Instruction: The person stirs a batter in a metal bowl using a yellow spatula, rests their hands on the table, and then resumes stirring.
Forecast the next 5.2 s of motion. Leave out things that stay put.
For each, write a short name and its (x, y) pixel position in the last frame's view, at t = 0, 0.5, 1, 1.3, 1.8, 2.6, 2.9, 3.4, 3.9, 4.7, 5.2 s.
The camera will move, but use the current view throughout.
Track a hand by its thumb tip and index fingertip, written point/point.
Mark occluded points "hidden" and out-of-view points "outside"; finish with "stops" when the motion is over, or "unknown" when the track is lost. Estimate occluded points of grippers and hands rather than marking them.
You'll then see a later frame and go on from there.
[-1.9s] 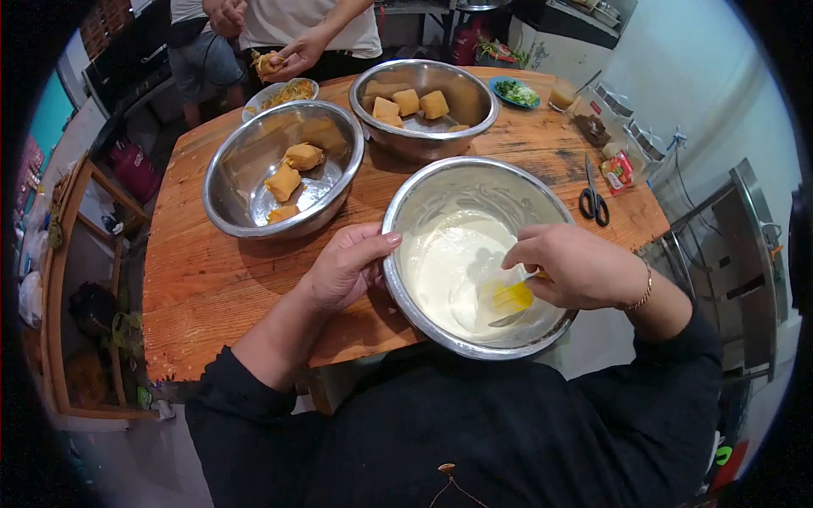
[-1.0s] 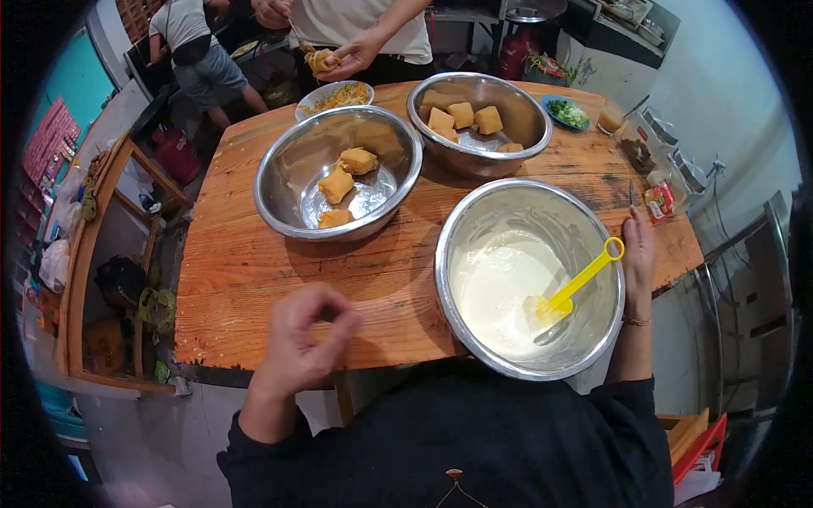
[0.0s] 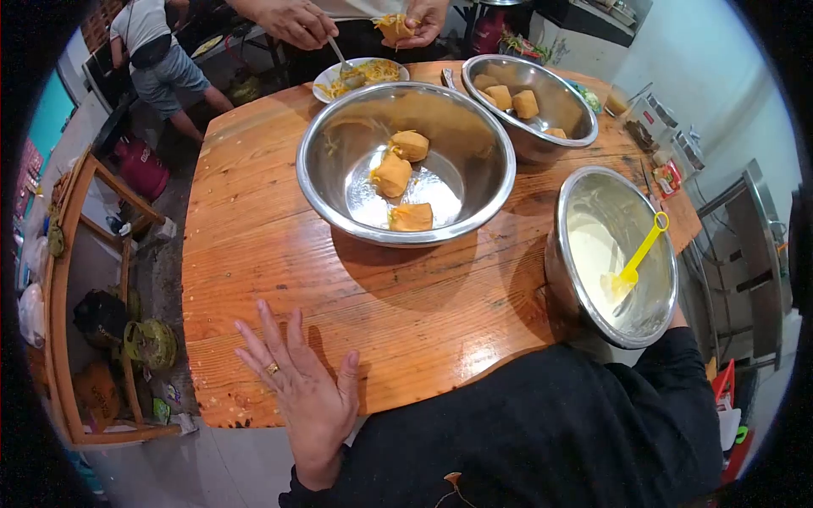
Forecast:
steel mixing bowl of white batter: (612, 258) (612, 258) (612, 258) (612, 258) (612, 258) (612, 258) (582, 275) (580, 276) (574, 275) stops
yellow spatula: (636, 259) (636, 259) (636, 259) (636, 259) (636, 259) (636, 259) (621, 265) (630, 285) (609, 267) (599, 251) (617, 268)
left hand: (350, 350)/(289, 313) (351, 355)/(298, 318) (346, 350)/(293, 317) (339, 343)/(283, 318) (308, 339)/(280, 324) (498, 294)/(506, 299) (524, 310)/(530, 315) (520, 315)/(524, 309) (513, 316)/(507, 296) (516, 322)/(513, 299) (511, 326)/(510, 306)
right hand: (636, 202)/(649, 184) (643, 228)/(658, 210) (629, 204)/(645, 186) (624, 208)/(640, 187) (658, 203)/(644, 198) (660, 212)/(655, 187) (633, 262)/(623, 242) (645, 282)/(643, 271) (629, 262)/(623, 254) (619, 248)/(614, 240) (633, 251)/(625, 248)

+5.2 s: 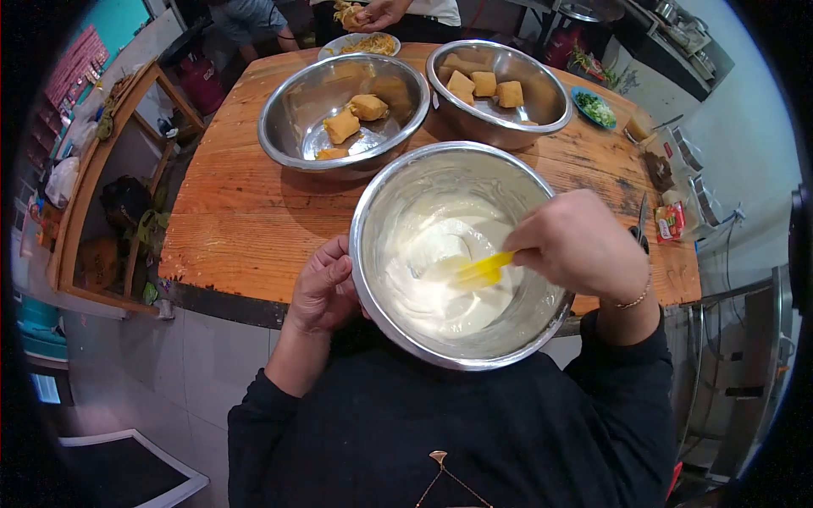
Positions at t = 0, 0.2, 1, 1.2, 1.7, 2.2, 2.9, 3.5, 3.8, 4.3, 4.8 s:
yellow spatula: (499, 260) (491, 202) (516, 195) (470, 262) (454, 257) (408, 219) (508, 205) (493, 222) (498, 289) (530, 256) (518, 211)
right hand: (528, 250)/(522, 244) (521, 211)/(514, 202) (545, 190)/(533, 188) (509, 246)/(492, 243) (499, 246)/(478, 244) (451, 222)/(446, 213) (531, 194)/(536, 199) (513, 233)/(515, 226) (528, 283)/(526, 278) (559, 249)/(555, 246) (538, 217)/(535, 206)

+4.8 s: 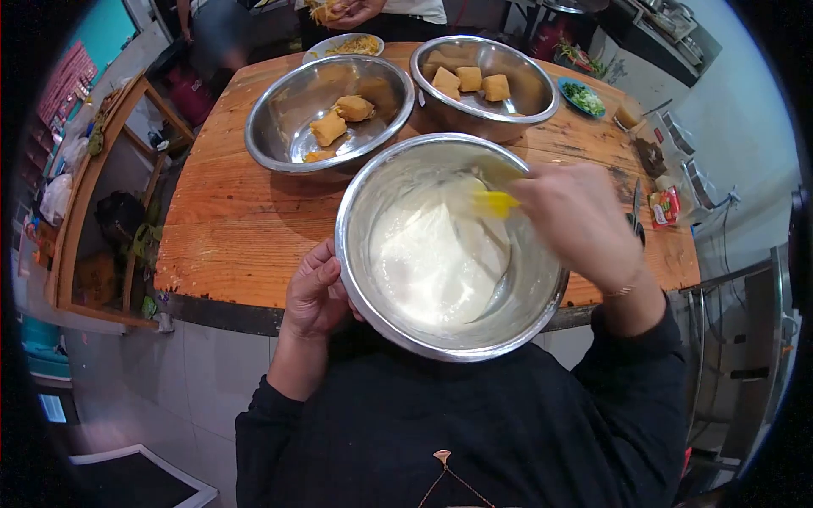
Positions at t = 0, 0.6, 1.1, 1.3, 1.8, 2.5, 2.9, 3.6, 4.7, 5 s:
yellow spatula: (508, 202) (467, 277) (510, 262) (474, 211) (444, 255) (508, 193) (530, 198) (511, 264) (472, 225) (498, 203)
right hand: (529, 207)/(526, 197) (504, 264)/(499, 264) (537, 254)/(529, 255) (501, 227)/(501, 231) (493, 257)/(490, 259) (528, 215)/(528, 210) (545, 205)/(544, 203) (533, 269)/(529, 261) (502, 240)/(494, 238) (523, 226)/(519, 222)

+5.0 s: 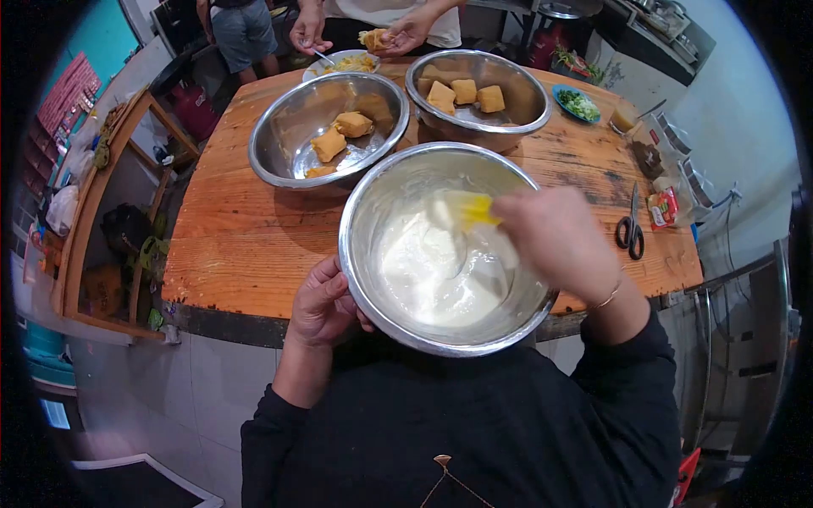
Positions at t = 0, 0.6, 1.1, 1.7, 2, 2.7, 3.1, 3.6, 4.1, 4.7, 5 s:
yellow spatula: (490, 212) (479, 273) (509, 253) (477, 217) (522, 217) (501, 265) (501, 277) (513, 214) (461, 240) (501, 266) (492, 229)
right hand: (515, 234)/(511, 230) (505, 282)/(500, 270) (530, 255)/(528, 254) (499, 239)/(497, 233) (538, 228)/(538, 221) (528, 275)/(532, 268) (525, 276)/(526, 272) (532, 225)/(533, 219) (485, 253)/(489, 246) (527, 272)/(516, 253) (521, 215)/(511, 204)

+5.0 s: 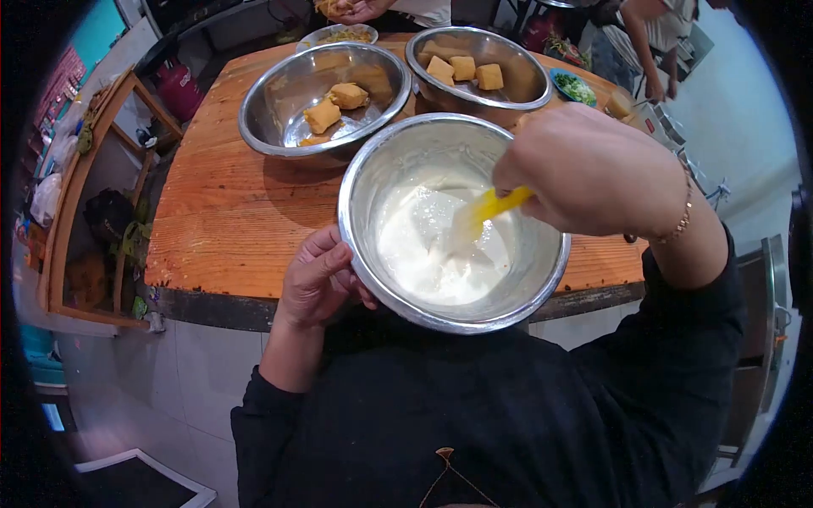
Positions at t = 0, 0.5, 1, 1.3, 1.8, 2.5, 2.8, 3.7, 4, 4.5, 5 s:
steel mixing bowl of white batter: (453, 224) (464, 222) (477, 233) (477, 232) stops
yellow spatula: (503, 201) (550, 224) (511, 235) (576, 205) (541, 235) (529, 221) (532, 215) (500, 214) (528, 215) (495, 210) (479, 235)
left hand: (337, 244)/(356, 244) (350, 238)/(357, 239) (367, 244)/(375, 249) (360, 234)/(370, 239) (358, 234)/(369, 239) (359, 235)/(368, 241) stops
right hand: (534, 187)/(522, 176) (564, 198)/(575, 198) (529, 249)/(532, 241) (600, 229)/(601, 213) (580, 241)/(566, 220) (550, 223)/(552, 229) (546, 216)/(547, 221) (520, 227)/(524, 222) (548, 205)/(552, 210) (519, 217)/(526, 220) (506, 235)/(507, 236)

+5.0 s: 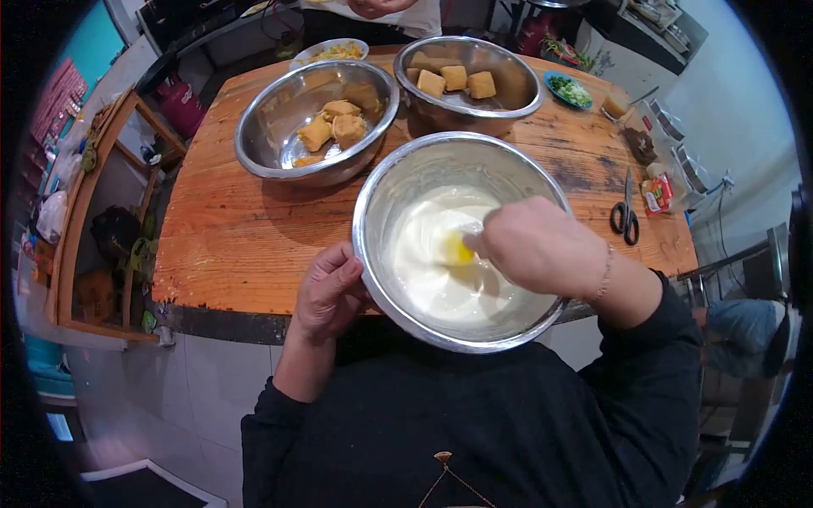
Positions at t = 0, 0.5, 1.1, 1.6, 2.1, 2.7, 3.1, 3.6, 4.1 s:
yellow spatula: (470, 248) (488, 266) (512, 222) (492, 228) (484, 265) (512, 232) (521, 229) (516, 217) (509, 213)
right hand: (497, 247)/(499, 248) (517, 259)/(519, 261) (532, 222)/(535, 226) (523, 238)/(528, 241) (513, 266)/(517, 269) (534, 228)/(541, 234) (541, 225)/(547, 227) (538, 211)/(542, 215) (528, 209)/(534, 211)

